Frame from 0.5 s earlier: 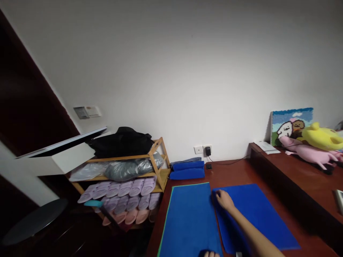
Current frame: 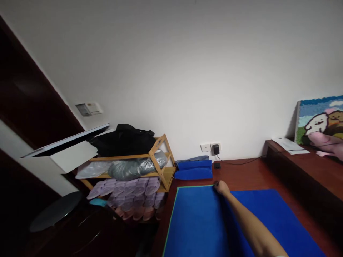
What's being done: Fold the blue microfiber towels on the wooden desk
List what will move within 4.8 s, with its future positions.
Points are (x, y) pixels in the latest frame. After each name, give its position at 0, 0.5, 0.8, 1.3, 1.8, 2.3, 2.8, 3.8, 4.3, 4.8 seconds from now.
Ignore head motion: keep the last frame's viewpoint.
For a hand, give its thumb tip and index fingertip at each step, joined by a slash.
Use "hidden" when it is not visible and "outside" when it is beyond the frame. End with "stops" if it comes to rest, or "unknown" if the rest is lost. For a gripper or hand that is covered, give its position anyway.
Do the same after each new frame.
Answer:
blue towel with green trim: (197, 223) (193, 245) outside outside (296, 254) (267, 207) (268, 229) (260, 229) stops
right hand: (212, 185)/(215, 184) (225, 168)/(223, 172) (272, 181)/(264, 176) unknown

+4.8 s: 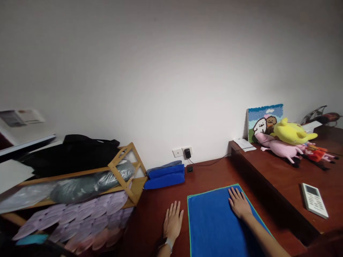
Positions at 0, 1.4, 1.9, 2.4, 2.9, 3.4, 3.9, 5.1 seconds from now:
blue towel with green trim: (222, 225) (220, 176) stops
long blue microfiber towel: (165, 181) (165, 181) (165, 181) (163, 185) (162, 222) outside outside outside
right hand: (229, 200)/(228, 190) (212, 178)/(215, 171) (212, 178)/(215, 172) (179, 182)/(181, 174) (185, 233)/(174, 227) outside outside/(213, 248) (219, 237)/(214, 232)

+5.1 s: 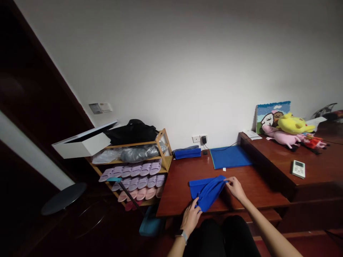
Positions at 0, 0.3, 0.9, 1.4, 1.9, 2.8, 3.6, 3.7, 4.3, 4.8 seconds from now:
long blue microfiber towel: (207, 191) (216, 180) (210, 190) (214, 192) (196, 195) (213, 214) (206, 183) (206, 186) (207, 189) (207, 184)
left hand: (201, 210)/(202, 211) (194, 174)/(193, 178) (212, 160)/(214, 157) (219, 169)/(222, 169) (184, 166)/(182, 169) (148, 172)/(146, 173) (162, 194)/(160, 199) (164, 201)/(162, 204) (164, 211)/(165, 210) (170, 187)/(172, 184)
right hand: (227, 182)/(223, 181) (231, 156)/(228, 155) (219, 176)/(220, 166) (213, 184)/(213, 178) (225, 204)/(219, 199) (276, 208)/(274, 209) (256, 190)/(252, 192) (254, 197)/(251, 199) (258, 200)/(256, 201) (237, 173)/(236, 169)

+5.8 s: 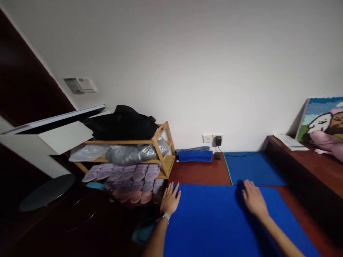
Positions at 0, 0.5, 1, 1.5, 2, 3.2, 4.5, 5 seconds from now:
right hand: (243, 191)/(243, 182) (204, 197)/(205, 186) (268, 197)/(271, 188) (264, 195)/(265, 187) (200, 196)/(200, 186) (202, 196)/(203, 184) (204, 196)/(204, 184) (243, 198)/(242, 188)

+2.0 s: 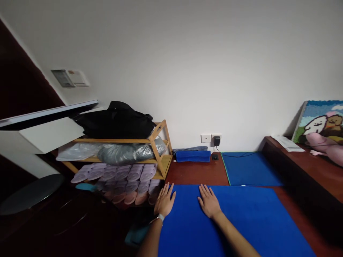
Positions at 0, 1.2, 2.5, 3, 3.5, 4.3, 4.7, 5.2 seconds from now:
right hand: (197, 197)/(198, 186) (199, 197)/(201, 184) (202, 197)/(202, 185) (240, 198)/(239, 188) (265, 197)/(265, 187) (227, 198)/(226, 187) (270, 199)/(269, 191) (180, 197)/(184, 186)

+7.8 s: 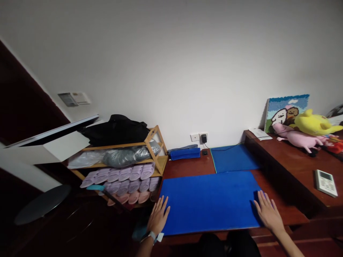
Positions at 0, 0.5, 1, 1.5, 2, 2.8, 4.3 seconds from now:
left hand: (168, 207)/(167, 196) (168, 208)/(168, 198) (167, 208)/(167, 197) (165, 198)/(165, 191) (170, 185)/(168, 179) stops
right hand: (253, 205)/(249, 190) (181, 204)/(184, 192) (222, 198)/(224, 188) (235, 190)/(234, 180) (190, 187)/(192, 179) (228, 179)/(229, 172) (182, 187)/(184, 179)

